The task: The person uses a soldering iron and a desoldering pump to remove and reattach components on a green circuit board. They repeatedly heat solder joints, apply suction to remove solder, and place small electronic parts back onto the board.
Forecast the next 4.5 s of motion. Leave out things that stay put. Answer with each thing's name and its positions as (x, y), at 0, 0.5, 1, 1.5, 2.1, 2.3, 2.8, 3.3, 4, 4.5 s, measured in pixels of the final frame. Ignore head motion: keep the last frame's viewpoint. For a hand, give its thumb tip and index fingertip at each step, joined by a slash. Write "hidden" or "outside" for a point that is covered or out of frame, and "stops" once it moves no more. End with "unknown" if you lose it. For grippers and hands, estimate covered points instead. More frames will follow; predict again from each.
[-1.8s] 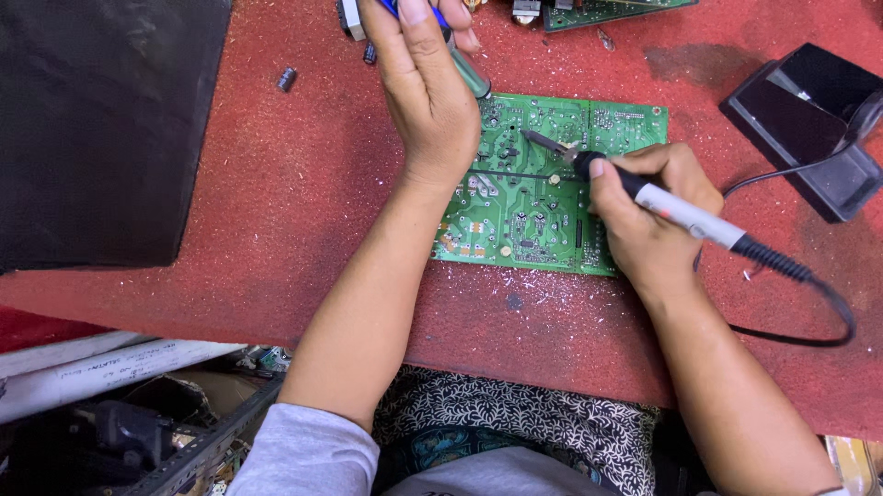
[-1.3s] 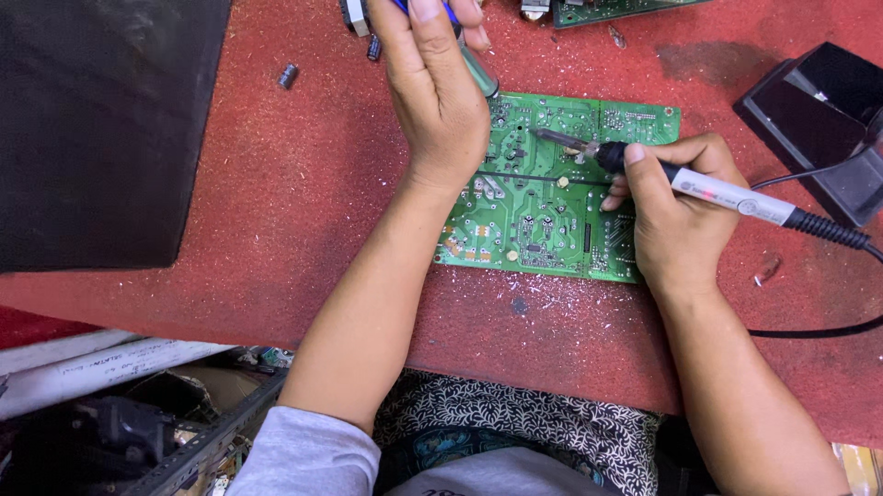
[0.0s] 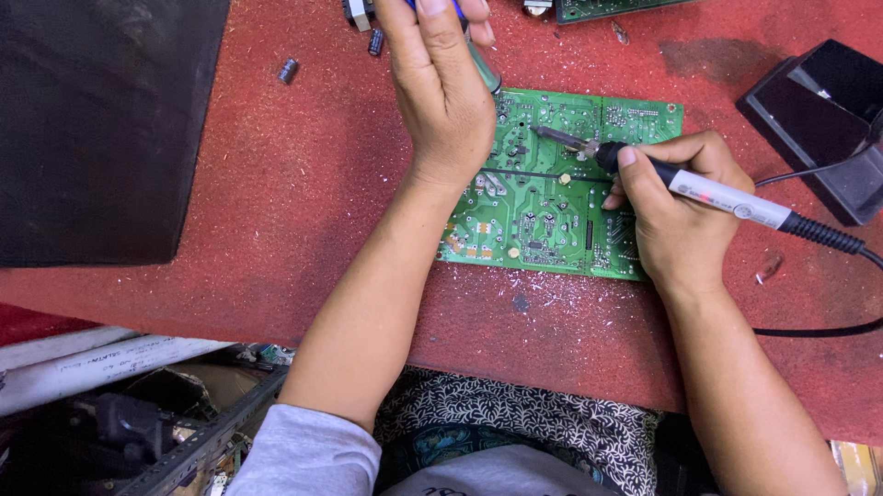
soldering iron: (688, 183) (692, 179) (693, 177) (693, 175) (694, 175) (696, 172) (698, 170) (698, 168) (720, 165) (727, 169)
blue and silver desoldering pump: (462, 30) (465, 34) (469, 33) (465, 32) (466, 33) (466, 34) (459, 35) (468, 40) (491, 33) (456, 10)
left hand: (432, 2)/outside outside/(455, 3) (437, 2)/(463, 8) outside/(456, 6) (432, 3)/(458, 8) (435, 2)/(457, 5) (411, 1)/outside (424, 2)/outside (499, 17)/outside (483, 3)/outside
right hand: (626, 142)/(641, 157) (623, 148)/(644, 156) (627, 143)/(647, 161) (639, 138)/(656, 155) (638, 137)/(654, 157) (642, 134)/(658, 155) (646, 132)/(662, 155) (646, 132)/(664, 153) (673, 126)/(689, 147) (675, 130)/(692, 149)

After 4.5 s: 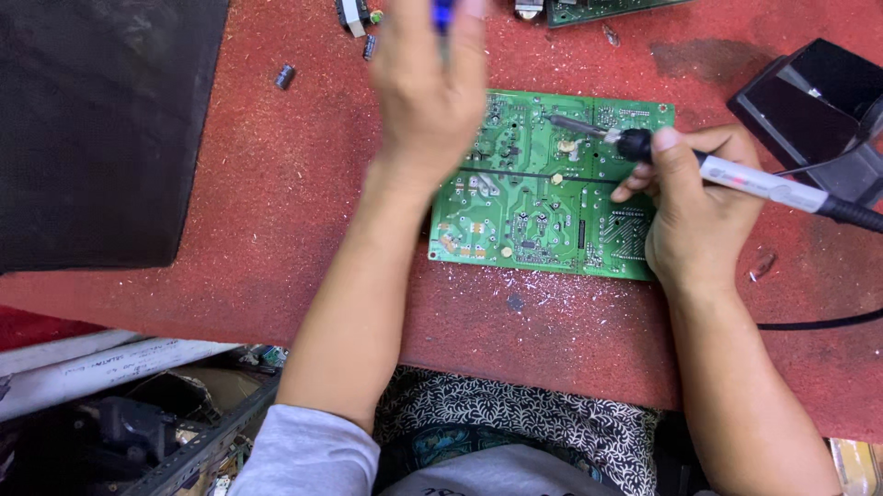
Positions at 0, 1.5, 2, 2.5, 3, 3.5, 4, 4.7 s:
soldering iron: (715, 168) (692, 164) (703, 156) (721, 155) (703, 158) (701, 158) (701, 158) (694, 164)
blue and silver desoldering pump: (443, 17) (390, 14) (423, 23) (420, 27) (431, 29) (431, 27) (431, 29) (455, 41)
left hand: (469, 9)/outside (357, 15)/outside outside outside outside outside outside (409, 0)/outside
right hand: (664, 130)/(680, 149) (631, 136)/(648, 137) (659, 132)/(664, 135) (680, 126)/(688, 127) (658, 128)/(666, 135) (658, 129)/(663, 136) (655, 129)/(662, 135) (643, 139)/(654, 138)

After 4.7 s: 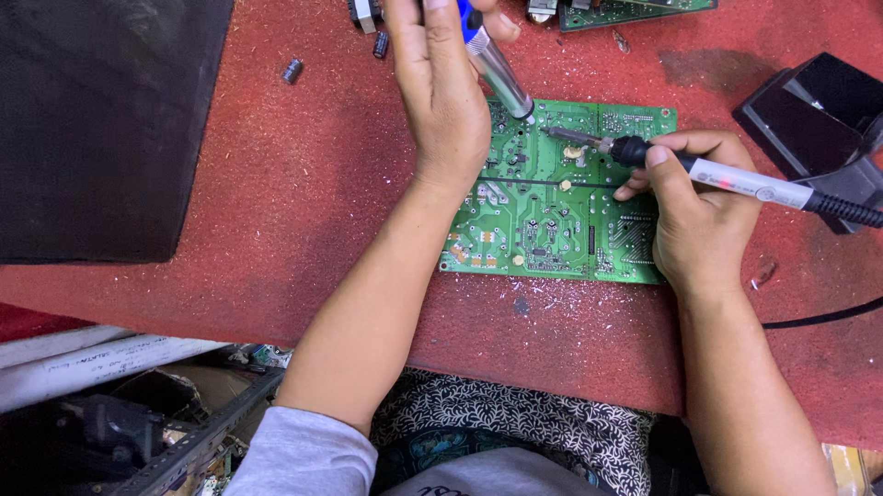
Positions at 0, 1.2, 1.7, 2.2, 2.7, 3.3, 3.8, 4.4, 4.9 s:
soldering iron: (705, 171) (708, 167) (704, 176) (696, 187) (691, 192) (702, 183) (702, 181) (700, 179) (694, 187)
blue and silver desoldering pump: (477, 40) (491, 48) stops
left hand: outside (463, 8)/outside (464, 11)/outside (464, 9)/(477, 1) (464, 8)/outside (463, 8)/(475, 0) (464, 8)/(480, 3) (465, 12)/outside (466, 9)/outside
right hand: (655, 145)/(665, 144) (661, 138)/(668, 147) (658, 145)/(663, 153) (646, 155)/(654, 158) (643, 157)/(649, 160) (653, 153)/(663, 158) (655, 150)/(663, 156) (653, 145)/(662, 158) (647, 148)/(657, 167)

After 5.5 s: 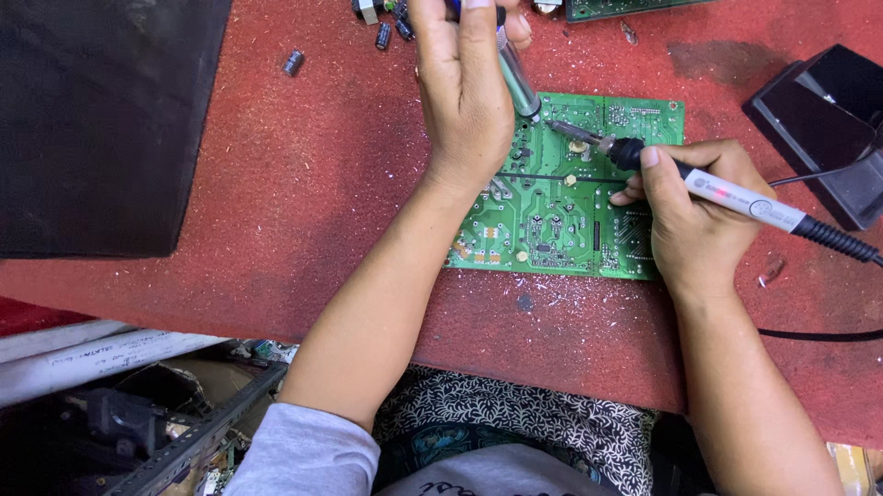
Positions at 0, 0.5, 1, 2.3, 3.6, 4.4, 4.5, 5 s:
soldering iron: (701, 182) (704, 178) (775, 163) (723, 171) (709, 173) (706, 176) (703, 178) (698, 186)
blue and silver desoldering pump: (501, 39) (502, 39) (571, 17) outside (484, 36) (490, 37) (491, 38) (498, 39)
left hand: (473, 0)/outside (474, 1)/outside (593, 28)/outside outside outside outside outside outside
right hand: (654, 144)/(663, 159) (657, 139)/(665, 157) (742, 120)/(746, 143) (678, 135)/(687, 146) (659, 141)/(669, 147) (659, 142)/(666, 150) (656, 144)/(664, 152) (645, 150)/(657, 153)

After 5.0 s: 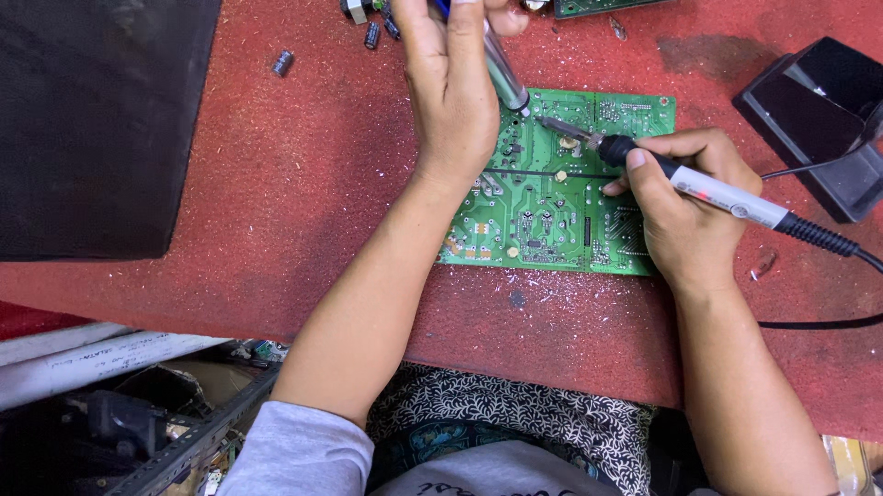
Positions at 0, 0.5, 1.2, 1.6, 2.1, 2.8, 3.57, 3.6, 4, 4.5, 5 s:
soldering iron: (687, 180) (692, 175) (742, 159) (723, 161) (725, 161) (725, 163) (741, 158) (739, 159) (680, 196) (671, 213) (639, 219)
blue and silver desoldering pump: (483, 37) (483, 36) (511, 6) (334, 39) (346, 44) (362, 28) (384, 16) (383, 17) (412, 12) (405, 12) hidden
left hand: outside outside (543, 4)/outside outside/(331, 5) outside outside outside outside outside outside outside/(422, 8)
right hand: (635, 146)/(646, 149) (643, 143)/(649, 150) (704, 122)/(710, 136) (679, 127)/(684, 139) (683, 125)/(692, 137) (677, 130)/(683, 139) (704, 121)/(708, 135) (704, 122)/(706, 138) (632, 165)/(636, 173) (624, 176)/(641, 177) (594, 184)/(612, 181)

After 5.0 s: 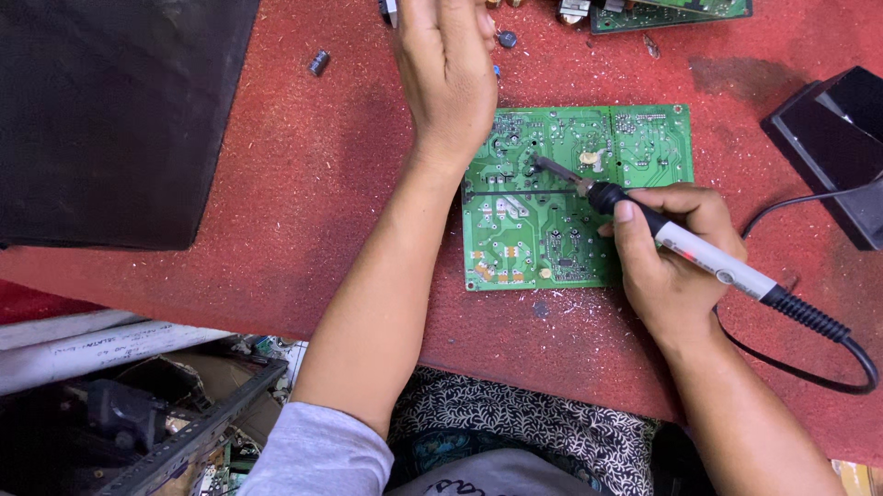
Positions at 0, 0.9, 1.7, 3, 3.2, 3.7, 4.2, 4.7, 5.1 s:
soldering iron: (671, 236) (665, 236) (660, 239) (662, 235) (659, 237) (687, 207) (675, 211) (688, 193) (687, 194)
left hand: outside/(473, 16) outside/(482, 25) outside/(485, 24) outside/(493, 17) outside/(494, 14) outside/(436, 9) outside outside outside
right hand: (626, 199)/(644, 197) (620, 199)/(635, 197) (606, 209)/(622, 197) (608, 205)/(623, 194) (603, 206)/(619, 196) (635, 178)/(649, 166) (625, 180)/(631, 170) (635, 167)/(644, 153) (636, 164)/(641, 150)

